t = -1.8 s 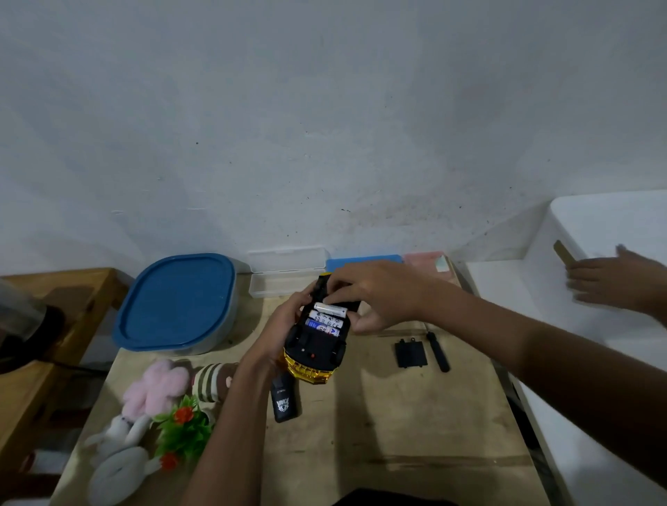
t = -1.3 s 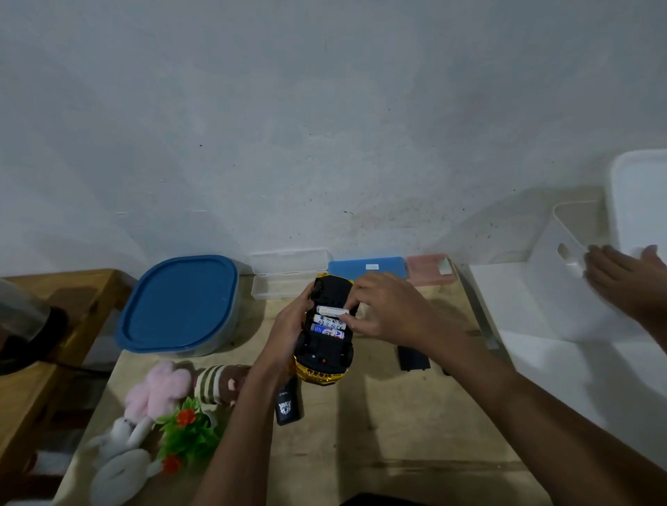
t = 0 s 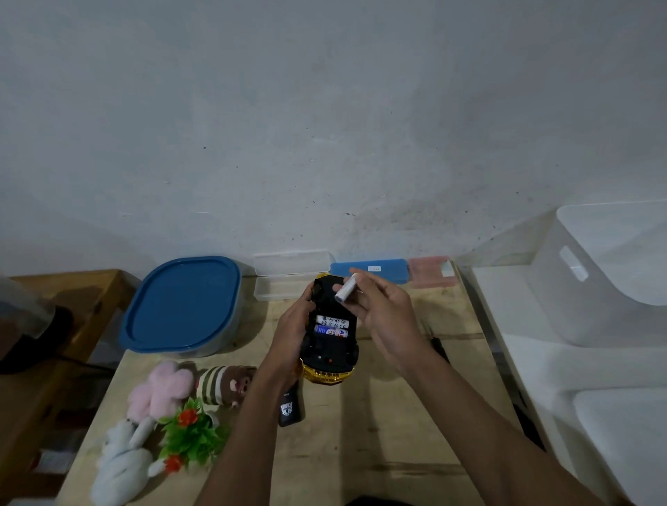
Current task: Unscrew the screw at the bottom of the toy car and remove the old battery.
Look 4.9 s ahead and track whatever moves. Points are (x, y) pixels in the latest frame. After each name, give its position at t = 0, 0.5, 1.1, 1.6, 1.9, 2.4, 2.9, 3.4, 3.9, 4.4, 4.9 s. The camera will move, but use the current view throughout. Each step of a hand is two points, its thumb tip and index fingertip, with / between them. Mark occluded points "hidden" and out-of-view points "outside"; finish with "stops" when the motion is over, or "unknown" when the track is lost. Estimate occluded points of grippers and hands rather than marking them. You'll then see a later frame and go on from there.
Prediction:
yellow and black toy car: (329, 330) (332, 328) (339, 314) (338, 313) (340, 312) (342, 314) (339, 317) (336, 316) (326, 313) (321, 301) (325, 302)
white and blue AA battery: (332, 322) (329, 321) (348, 316) (346, 316) (348, 317) (348, 316) (394, 293) (388, 315) hidden hidden hidden
blue and white AA battery: (331, 331) (331, 331) (331, 331) (331, 331) (331, 331) (331, 331) (331, 331) (331, 331) (318, 316) (318, 307) (323, 311)
left hand: (324, 287)/(341, 288) (319, 301)/(335, 283) (323, 306)/(319, 274) (328, 306)/(320, 271) (328, 306)/(320, 272) (327, 305)/(324, 273) (320, 298)/(315, 268) (317, 296)/(311, 268) (313, 286)/(316, 262) (304, 282)/(291, 253) (309, 287)/(297, 255)
right hand: (358, 277)/(347, 275) (334, 306)/(341, 310) (327, 315)/(338, 308) (327, 320)/(340, 310) (332, 319)/(338, 311) (333, 316)/(339, 313) (393, 277)/(390, 287) (376, 292)/(373, 290) (340, 315)/(332, 307) (333, 310)/(335, 304) (337, 313)/(341, 306)

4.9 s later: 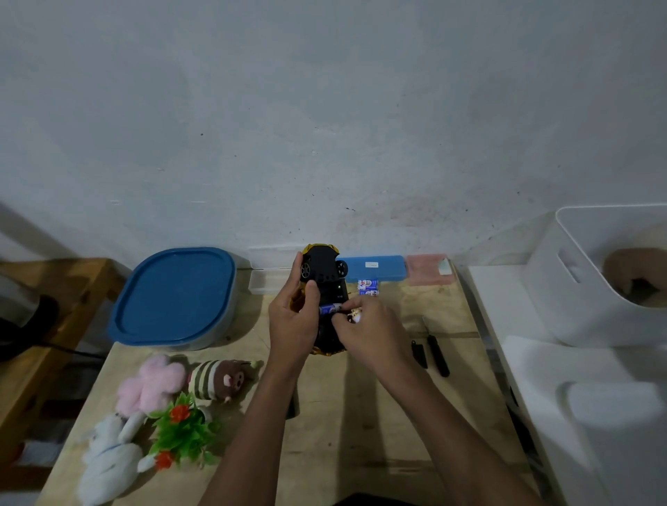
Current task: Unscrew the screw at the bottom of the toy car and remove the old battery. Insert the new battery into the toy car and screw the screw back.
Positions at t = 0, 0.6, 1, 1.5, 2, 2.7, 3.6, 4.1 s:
yellow and black toy car: (325, 297) (330, 299) (322, 298) (325, 296) (331, 301) (338, 316) (365, 343) (361, 345)
white and blue AA battery: hidden hidden (369, 314) (374, 313) (381, 307) hidden hidden hidden
blue and white AA battery: (331, 309) (337, 310) (334, 305) (334, 302) (340, 303) (394, 312) (430, 354) hidden
left hand: (309, 281)/(298, 249) (314, 285)/(302, 251) (302, 280)/(289, 251) (304, 278)/(292, 250) (312, 282)/(302, 254) (319, 297)/(310, 270) (348, 323)/(354, 310) (341, 324)/(339, 311)
right hand: (337, 309)/(341, 302) (338, 309)/(344, 308) (335, 309)/(347, 300) (338, 307)/(343, 294) (341, 305)/(351, 303) (386, 282)/(372, 283) (409, 313)/(407, 316) (430, 282)/(436, 276)

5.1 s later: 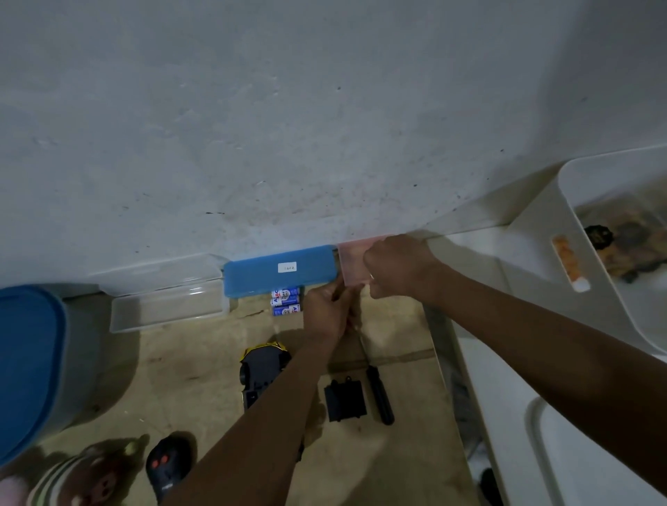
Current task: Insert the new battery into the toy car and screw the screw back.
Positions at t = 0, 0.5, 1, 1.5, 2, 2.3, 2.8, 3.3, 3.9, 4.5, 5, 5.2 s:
yellow and black toy car: (266, 384) (266, 384) (266, 384) (266, 384) (266, 384) (266, 384) (266, 384) (276, 398) (262, 396) (250, 424) (248, 418) (238, 393)
blue AA battery: (287, 310) (287, 310) (287, 310) (287, 310) (287, 310) (287, 310) (287, 310) (284, 309) (265, 373) (229, 433) (232, 416) (199, 388)
left hand: (356, 285)/(355, 279) (352, 287)/(346, 272) (349, 284)/(348, 277) (347, 279)/(357, 289) (351, 281)/(355, 287) (353, 278)/(357, 286) (347, 282)/(349, 283) (259, 368)/(254, 385) (238, 377)/(249, 383) (207, 408)/(229, 382) (213, 402)/(217, 372) (194, 383)/(204, 360)
right hand: (374, 282)/(377, 271) (369, 259)/(366, 238) (367, 245)/(378, 253) (350, 268)/(351, 247) (379, 274)/(385, 253) (381, 281)/(387, 249) (366, 278)/(375, 254) (289, 318)/(288, 300) (276, 372)/(268, 358) (234, 430)/(250, 418) (238, 424)/(250, 392) (260, 343)/(257, 334)

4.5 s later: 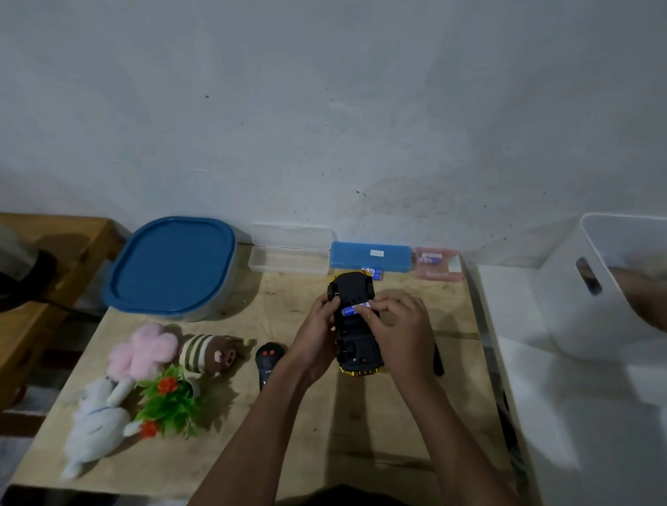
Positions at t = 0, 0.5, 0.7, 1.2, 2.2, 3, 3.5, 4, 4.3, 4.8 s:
yellow and black toy car: (355, 323) (349, 326) (340, 315) (332, 304) (329, 298) (339, 302) (343, 301) (328, 295) (322, 295) (316, 294)
blue AA battery: (355, 309) (349, 309) (329, 285) stops
blue AA battery: (374, 276) (374, 276) (374, 276) (366, 277) (340, 299) (346, 301) (348, 299) (327, 293) stops
left hand: (339, 297)/(348, 292) (337, 301)/(336, 290) (321, 292)/(322, 286) (312, 283)/(312, 279) (323, 284)/(329, 276) (328, 288)/(333, 274) (330, 287)/(338, 274) (313, 279)/(317, 271) (305, 279)/(310, 271) (298, 280)/(301, 271)
right hand: (358, 309)/(368, 306) (354, 314)/(357, 305) (373, 273)/(367, 273) (371, 285)/(371, 279) (339, 304)/(338, 290) (333, 302)/(342, 291) (338, 294)/(345, 288) (378, 280)/(375, 271) (374, 280)/(374, 272) (373, 266)/(375, 258)

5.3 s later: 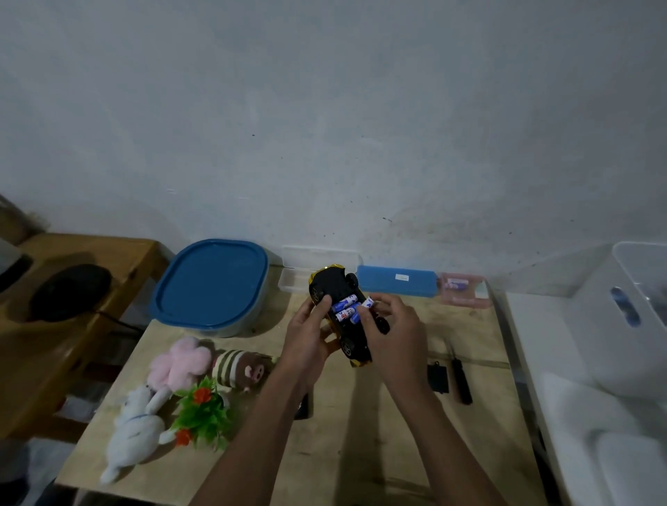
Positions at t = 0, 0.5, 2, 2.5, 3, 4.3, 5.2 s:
yellow and black toy car: (345, 313) (347, 313) (370, 324) (365, 328) (370, 335) stops
blue AA battery: (362, 310) (356, 316) (373, 337) (373, 337) (373, 337) hidden hidden
black battery cover: (438, 378) (438, 378) (429, 376) (429, 338) (378, 327) (375, 336) (377, 342)
left hand: (331, 299)/(336, 290) (331, 298)/(336, 289) (352, 308)/(358, 299) (349, 309)/(356, 302) (356, 310)/(365, 304) stops
right hand: (361, 306)/(368, 294) (364, 310)/(369, 300) (427, 379)/(438, 361) (437, 341)/(434, 341) (389, 326)/(390, 304) (386, 327)/(385, 307) (388, 324)/(385, 310)

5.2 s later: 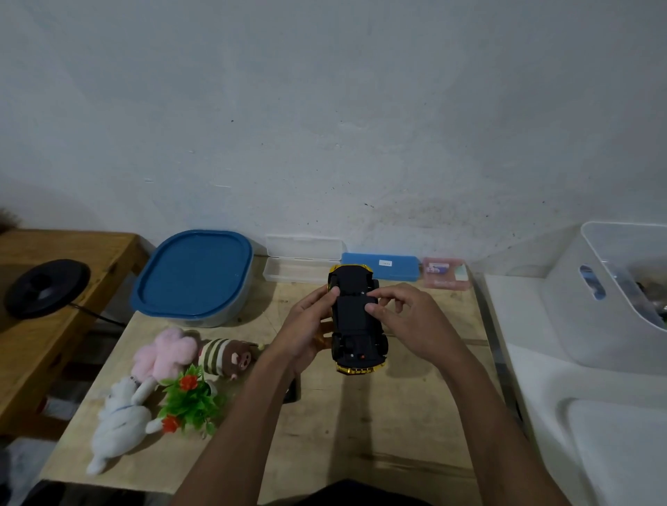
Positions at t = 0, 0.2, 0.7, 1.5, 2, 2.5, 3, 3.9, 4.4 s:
yellow and black toy car: (356, 318) (356, 318) (356, 317) (366, 319) (351, 308) stops
black-handled screwdriver: (443, 338) (443, 338) (443, 338) (439, 339) (429, 309) (397, 305) stops
left hand: (340, 290)/(353, 287) (339, 287)/(354, 287) (345, 301)/(350, 287) (357, 306)/(355, 287) (344, 297)/(337, 279) (342, 295)/(332, 274) stops
right hand: (369, 303)/(367, 290) (367, 304)/(366, 291) (366, 300)/(360, 305) (427, 336)/(437, 331) (425, 314)/(418, 321) (379, 301)/(377, 300) (380, 302)/(379, 302) (383, 299)/(385, 299) (382, 300)/(385, 299)

